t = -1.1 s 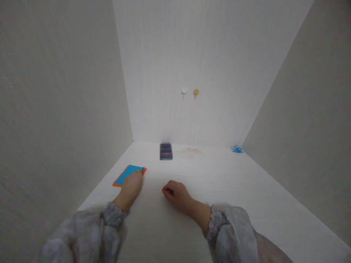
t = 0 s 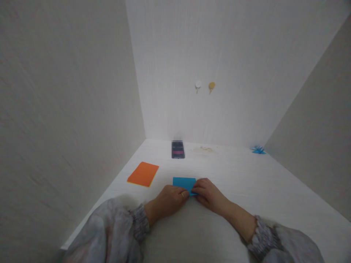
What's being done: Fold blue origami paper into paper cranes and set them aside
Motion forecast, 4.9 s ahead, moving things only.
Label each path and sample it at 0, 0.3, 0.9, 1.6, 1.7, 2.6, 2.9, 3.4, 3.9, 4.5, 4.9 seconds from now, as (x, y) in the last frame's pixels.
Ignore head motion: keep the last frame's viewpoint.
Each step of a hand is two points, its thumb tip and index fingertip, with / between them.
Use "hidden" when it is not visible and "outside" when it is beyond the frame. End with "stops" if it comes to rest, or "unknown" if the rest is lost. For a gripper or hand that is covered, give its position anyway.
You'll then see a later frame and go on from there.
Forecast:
left hand: (187, 197)/(190, 197) (180, 192)/(183, 189) (181, 185)/(179, 177) (183, 189)/(180, 185) (183, 187)/(181, 185) (185, 182)/(180, 180) (184, 181)/(179, 180) (184, 182)/(179, 183) (181, 184)/(177, 185) (182, 182)/(177, 183) (183, 181)/(177, 182)
right hand: (196, 196)/(189, 192) (197, 191)/(191, 191) (195, 190)/(193, 182) (195, 188)/(194, 185) (195, 186)/(195, 185) (192, 186)/(192, 187) (192, 185)/(192, 186) (192, 185)/(192, 186) (192, 184)/(192, 185) (195, 180)/(195, 180) (195, 178)/(196, 179)

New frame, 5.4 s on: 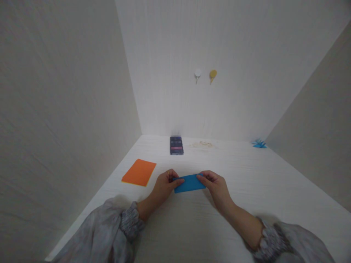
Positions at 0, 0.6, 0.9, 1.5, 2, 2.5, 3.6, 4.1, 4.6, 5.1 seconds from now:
blue origami paper: (190, 183) (190, 183) (190, 183) (190, 183) (190, 183) (188, 187) (187, 189) stops
left hand: (184, 179)/(177, 181) (184, 180)/(178, 180) (184, 179)/(178, 180) (184, 179)/(178, 179) (184, 178)/(178, 179) (181, 182)/(177, 184) (180, 185)/(180, 183) stops
right hand: (199, 176)/(198, 178) (199, 175)/(200, 178) (199, 175)/(200, 178) (199, 175)/(200, 178) (199, 175)/(200, 178) (195, 179)/(196, 183) (194, 183)/(193, 181) (195, 184)/(193, 184) (196, 183)/(194, 183) (198, 183)/(196, 183)

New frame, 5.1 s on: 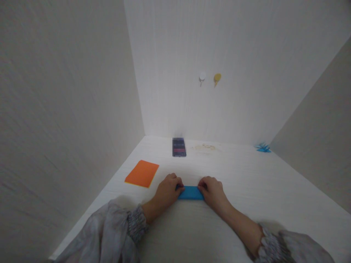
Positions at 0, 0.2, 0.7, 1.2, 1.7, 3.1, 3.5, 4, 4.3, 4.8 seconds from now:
left hand: (183, 188)/(182, 188) (183, 188)/(184, 186) (182, 191)/(193, 192) (185, 197)/(195, 195) (191, 194)/(191, 199) (189, 198)/(193, 190) (190, 198)/(194, 190) (191, 198)/(194, 191) (192, 198)/(194, 195) (190, 197)/(192, 195)
right hand: (200, 186)/(199, 187) (200, 187)/(200, 187) (200, 187)/(200, 188) (200, 187)/(201, 188) (200, 187)/(200, 187) (200, 187)/(199, 187) (200, 187)/(199, 187) (197, 188)/(196, 189) (198, 205)/(187, 198) (199, 208)/(188, 202)

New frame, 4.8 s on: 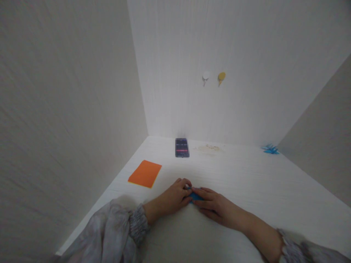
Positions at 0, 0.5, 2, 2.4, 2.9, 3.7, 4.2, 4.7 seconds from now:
left hand: (193, 199)/(194, 197) (191, 200)/(196, 199) (191, 203)/(197, 197) (191, 203)/(199, 192) (191, 203)/(199, 193) (194, 204)/(197, 195) (189, 206)/(192, 182) (181, 206)/(187, 179)
right hand: (202, 211)/(190, 204) (201, 210)/(190, 205) (207, 212)/(197, 210) (212, 211)/(203, 209) (214, 205)/(211, 209) (204, 211)/(196, 208) stops

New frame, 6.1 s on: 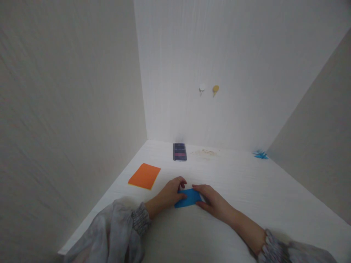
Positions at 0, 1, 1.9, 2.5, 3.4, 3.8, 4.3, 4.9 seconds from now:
blue origami paper: (189, 197) (192, 183) (192, 189) (192, 191) (192, 193) (192, 192) (191, 188) (190, 184)
left hand: (185, 196)/(186, 186) (189, 181)/(187, 181) (190, 185)/(189, 184) (189, 185)/(189, 184) (188, 184)/(188, 183) (187, 184)/(189, 184) (189, 186)/(186, 180) (189, 186)/(187, 180)
right hand: (198, 203)/(193, 188) (193, 186)/(192, 185) (198, 186)/(196, 189) (199, 188)/(196, 185) (199, 187)/(196, 185) (200, 186)/(196, 185) (199, 185)/(196, 179) (198, 184)/(196, 187)

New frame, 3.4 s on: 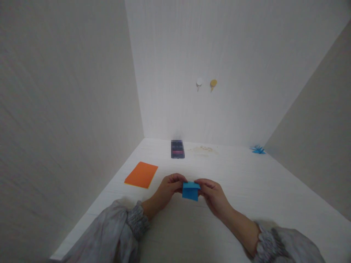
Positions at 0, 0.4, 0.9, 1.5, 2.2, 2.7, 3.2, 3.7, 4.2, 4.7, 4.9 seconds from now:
blue origami paper: (191, 191) (190, 190) (190, 186) (189, 182) (189, 182) (189, 181) (189, 182) (186, 194) (186, 194) (189, 190) (191, 188)
right hand: (198, 185)/(195, 183) (199, 184)/(195, 182) (198, 182)/(195, 176) (197, 182)/(195, 185) (198, 181)/(195, 185) (197, 181)/(195, 184) (198, 181)/(195, 186) (193, 188)/(193, 193) (193, 188)/(194, 194) (195, 184)/(196, 190) (198, 183)/(198, 188)

